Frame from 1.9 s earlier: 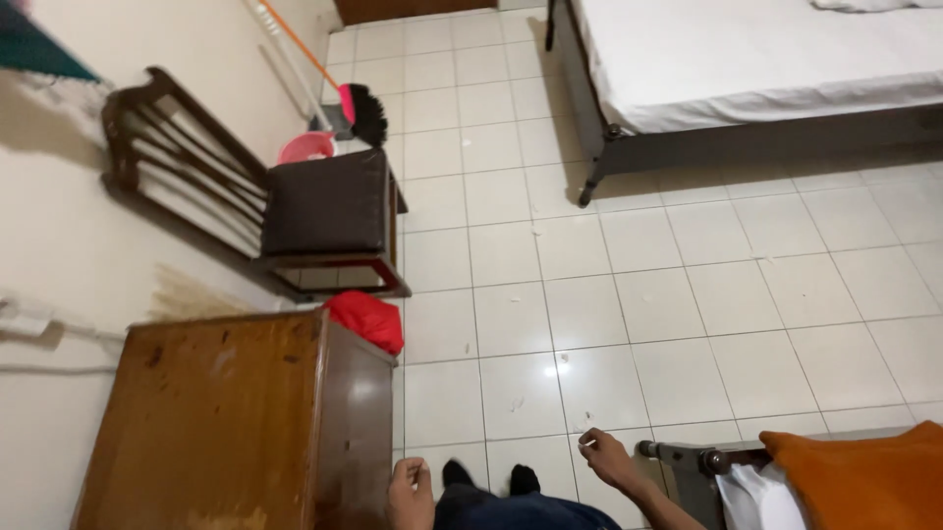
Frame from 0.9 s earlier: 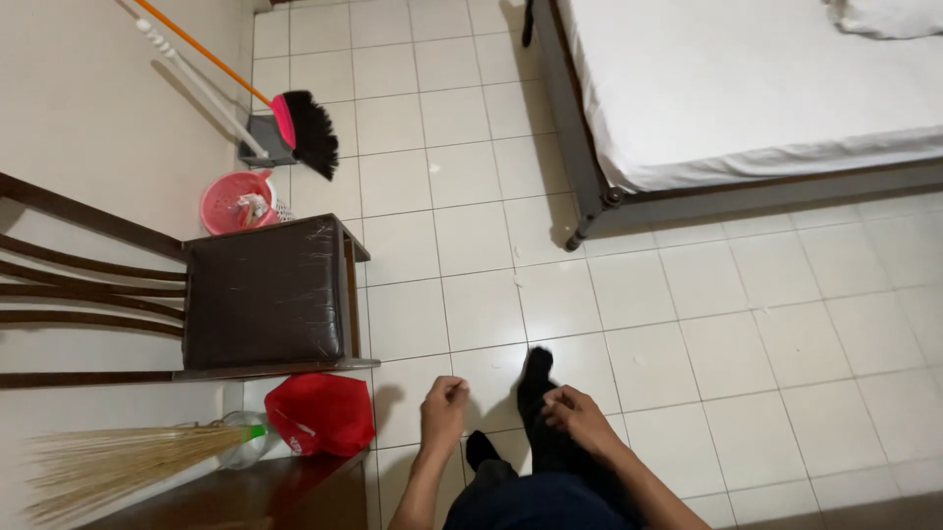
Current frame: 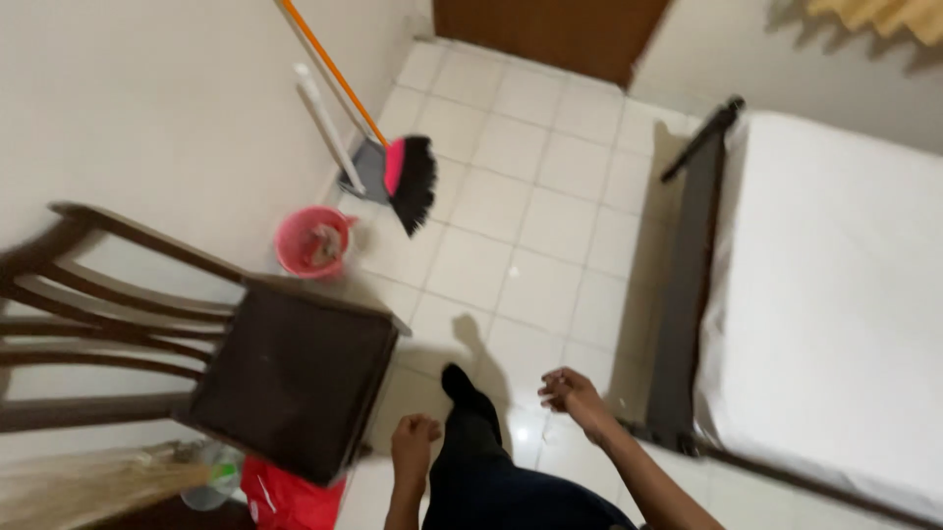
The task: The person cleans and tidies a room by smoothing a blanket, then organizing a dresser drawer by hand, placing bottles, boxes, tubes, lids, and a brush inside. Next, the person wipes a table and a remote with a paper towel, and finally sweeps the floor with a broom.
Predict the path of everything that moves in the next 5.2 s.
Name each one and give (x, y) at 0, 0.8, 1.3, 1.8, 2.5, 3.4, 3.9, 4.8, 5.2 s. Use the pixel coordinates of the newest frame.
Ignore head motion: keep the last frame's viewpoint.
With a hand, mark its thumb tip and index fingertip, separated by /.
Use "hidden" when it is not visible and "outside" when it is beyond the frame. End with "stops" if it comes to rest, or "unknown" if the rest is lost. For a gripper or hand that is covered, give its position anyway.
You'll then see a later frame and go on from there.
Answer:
broom with orange handle and black bristles: (361, 107) (361, 107) (361, 107) (361, 107) (401, 137) (434, 253) (450, 344) outside outside
left hand: (427, 414)/(430, 416) (388, 161)/(395, 172) (365, 100)/(375, 110) (318, 49)/(326, 63) (395, 63)/(403, 72) (481, 203)/(475, 199) (457, 303)/(460, 292) outside outside
right hand: (553, 379)/(544, 381) (485, 142)/(483, 154) (419, 64)/(420, 77) (324, 19)/(320, 17) (369, 39)/(372, 43) (461, 141)/(482, 136) (481, 212)/(483, 214) outside outside

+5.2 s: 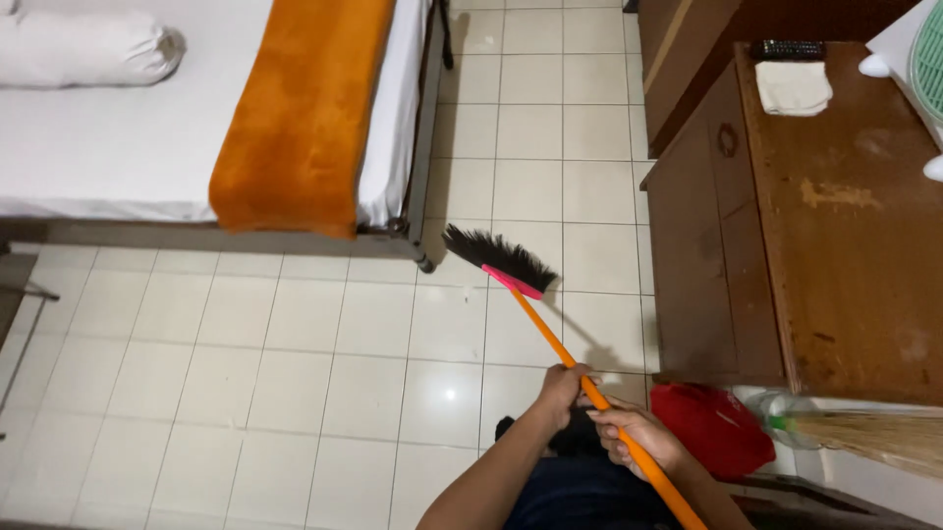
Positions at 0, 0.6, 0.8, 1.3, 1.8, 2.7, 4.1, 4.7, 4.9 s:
broom with orange handle and black bristles: (550, 336) (581, 183) (571, 156) (563, 53) outside outside outside outside outside
left hand: (587, 365)/(591, 371) (621, 163)/(617, 180) (604, 121)/(605, 137) (582, 2)/(584, 18) outside outside outside outside outside
right hand: (598, 411)/(593, 405) (629, 170)/(629, 169) (613, 124)/(615, 125) outside outside outside outside outside outside

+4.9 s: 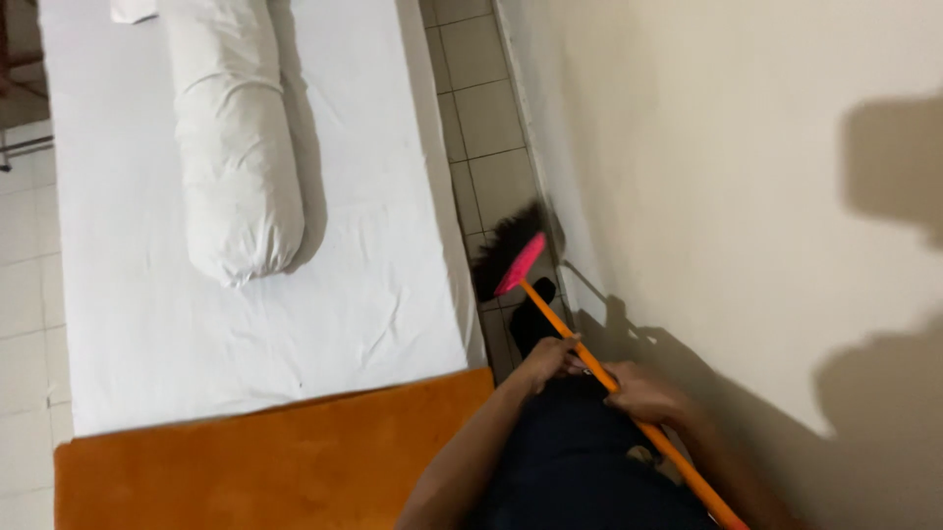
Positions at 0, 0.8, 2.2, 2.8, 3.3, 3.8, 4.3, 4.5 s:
broom with orange handle and black bristles: (563, 330) (517, 138) (494, 72) outside (500, 89) (496, 101) (491, 138) (514, 146)
left hand: (577, 336)/(584, 360) (542, 178)/(545, 188) (522, 128)/(502, 126) (481, 2)/(477, 13) (522, 140)/(509, 152) (532, 167)/(511, 168) (524, 198)/(508, 202) (551, 210)/(532, 213)
right hand: (605, 404)/(592, 375) (560, 163)/(570, 155) (513, 60)/(520, 78) outside (526, 116)/(527, 122) (533, 152)/(534, 148) (526, 164)/(527, 169) (556, 175)/(554, 180)

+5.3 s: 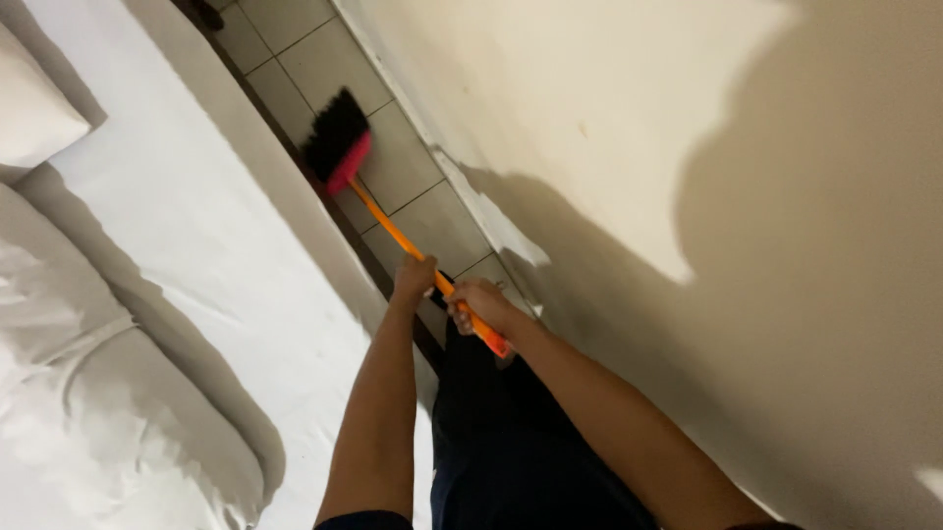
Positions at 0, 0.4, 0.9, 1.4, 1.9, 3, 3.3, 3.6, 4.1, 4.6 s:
broom with orange handle and black bristles: (395, 233) (494, 327) (519, 394) (483, 329) (528, 385) (557, 407) (593, 463) (546, 411) (580, 449) (566, 459)
left hand: (435, 259)/(429, 267) (530, 356)/(522, 358) (572, 435)/(541, 414) (514, 358)/(491, 346) (591, 443)/(543, 422) (597, 435)/(558, 421) (644, 499)/(596, 473) (590, 440)/(560, 426) (628, 486)/(621, 483) (623, 483)/(620, 483)
right hand: (449, 299)/(451, 300) (551, 416)/(540, 399) (595, 511)/(586, 482) (540, 409)/(526, 401) (608, 511)/(603, 489) (633, 504)/(620, 487) outside (616, 500)/(609, 498) outside outside

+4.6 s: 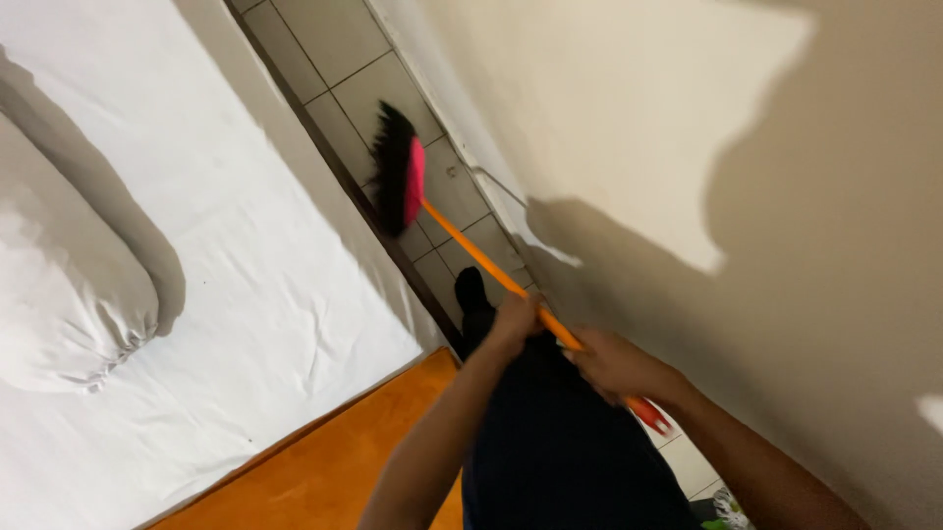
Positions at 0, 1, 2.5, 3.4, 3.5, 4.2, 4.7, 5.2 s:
broom with orange handle and black bristles: (474, 253) (572, 360) (546, 351) (620, 460) (634, 478) (591, 459) outside outside
left hand: (541, 295)/(540, 299) (614, 388)/(610, 389) (579, 381)/(572, 383) (642, 471)/(628, 471) (661, 494)/(646, 499) (605, 474)/(593, 484) outside outside
right hand: (567, 353)/(559, 344) (656, 468)/(642, 426) (617, 452)/(605, 424) outside outside outside outside outside

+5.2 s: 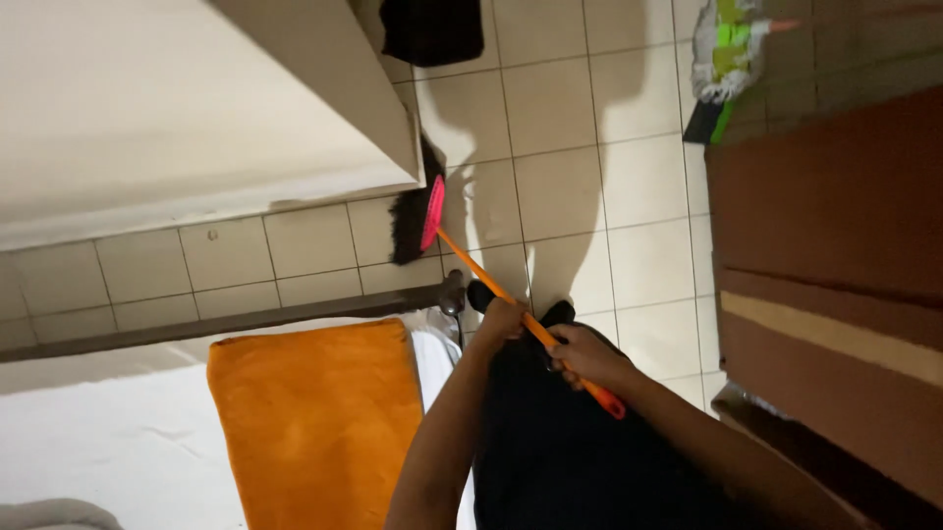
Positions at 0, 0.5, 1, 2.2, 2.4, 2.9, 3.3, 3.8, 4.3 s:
broom with orange handle and black bristles: (480, 274) (603, 328) (624, 283) (637, 297) (622, 238) (662, 270) (726, 360) (733, 233) (721, 312)
left hand: (528, 305)/(528, 317) (633, 362)/(618, 381) (629, 342)/(633, 351) (637, 287)/(622, 296) (637, 274)/(615, 270) (654, 298)/(650, 310) (693, 374)/(683, 382) (703, 273)/(693, 283) (687, 319)/(676, 320)
right hand: (551, 349)/(547, 338) (665, 425)/(653, 421) (640, 403)/(635, 384) (630, 366)/(626, 359) (635, 309)/(618, 297) (642, 306)/(630, 304) (681, 377)/(674, 368) (718, 279)/(718, 283) (696, 314)/(692, 305)

